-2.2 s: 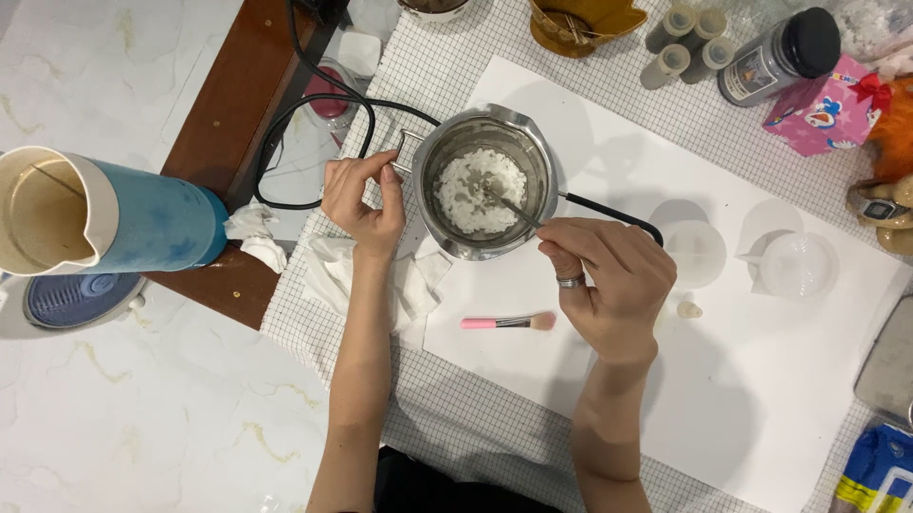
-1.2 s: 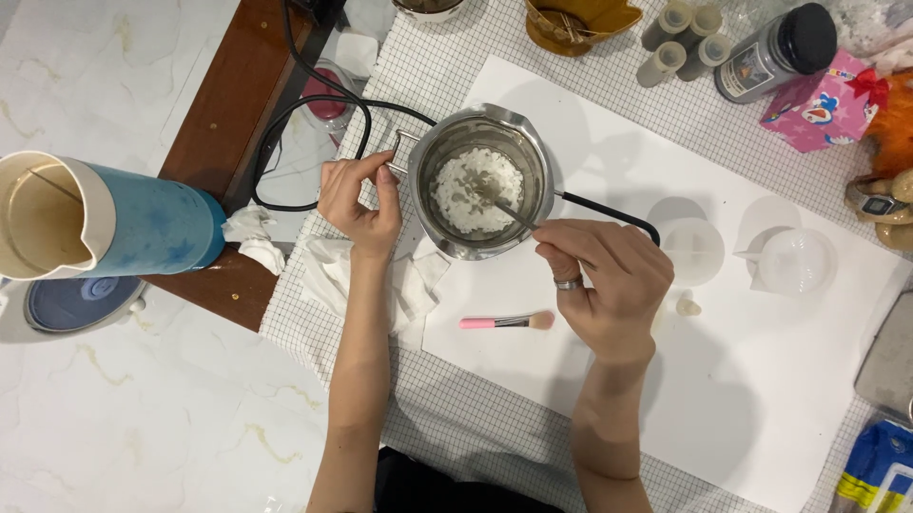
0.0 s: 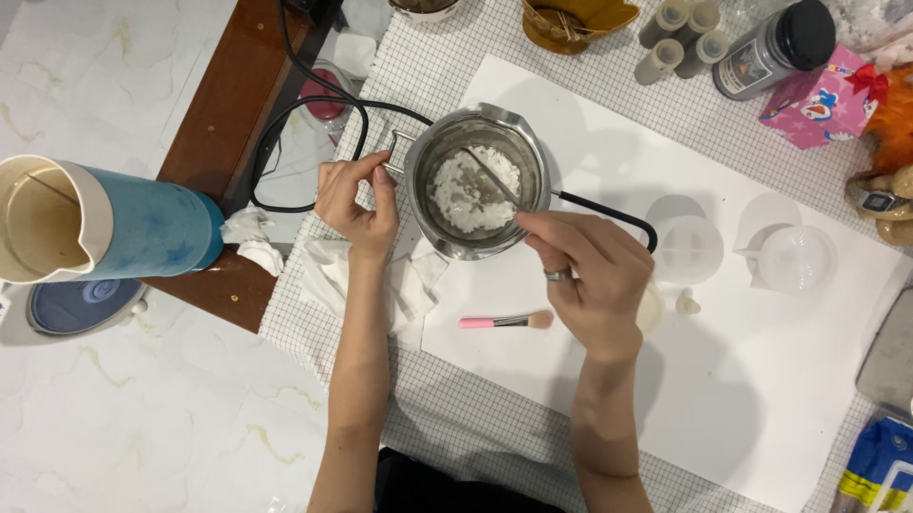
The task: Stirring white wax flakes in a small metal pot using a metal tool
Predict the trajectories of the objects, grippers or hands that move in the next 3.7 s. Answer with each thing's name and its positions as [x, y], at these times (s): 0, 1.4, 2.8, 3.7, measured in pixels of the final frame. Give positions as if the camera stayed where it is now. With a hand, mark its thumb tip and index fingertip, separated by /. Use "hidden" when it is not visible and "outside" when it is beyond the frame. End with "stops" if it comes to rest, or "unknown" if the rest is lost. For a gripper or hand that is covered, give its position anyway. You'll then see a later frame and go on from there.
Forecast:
thin metal stirring tool: [496, 181] [486, 199] [487, 252] [473, 212]
right hand: [532, 229]/[522, 225] [520, 238]/[506, 234] [525, 279]/[516, 281] [507, 251]/[496, 251]

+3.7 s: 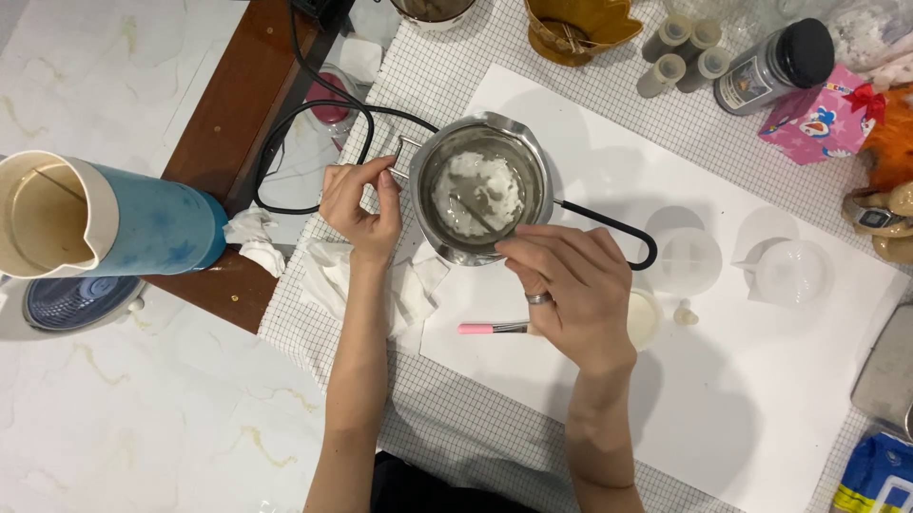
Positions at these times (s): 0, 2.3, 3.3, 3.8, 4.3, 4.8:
thin metal stirring tool: [478, 218] [530, 204] [492, 247] [509, 192] [537, 226] [494, 243]
right hand: [510, 257]/[499, 257] [555, 227]/[539, 224] [521, 278]/[514, 279] [543, 227]/[530, 226] [567, 246]/[554, 249] [509, 274]/[505, 276]

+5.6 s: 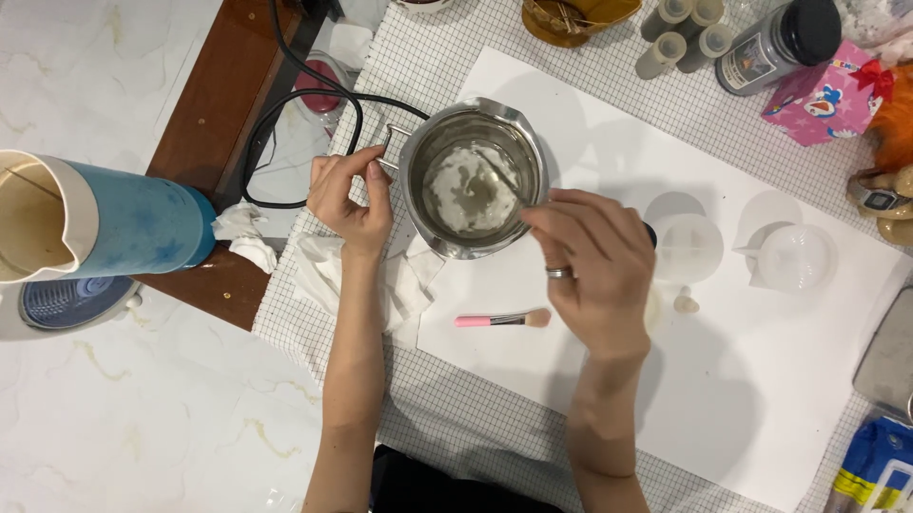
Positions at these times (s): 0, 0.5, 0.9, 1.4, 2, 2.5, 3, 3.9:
thin metal stirring tool: [502, 178] [528, 224] [503, 229] [472, 219] [484, 203] [486, 199] [489, 198] [493, 205]
right hand: [535, 223]/[524, 218] [559, 246]/[546, 249] [537, 269]/[525, 266] [506, 253]/[496, 253] [515, 243]/[500, 243] [515, 238]/[500, 239] [520, 238]/[507, 237] [520, 244]/[510, 242]

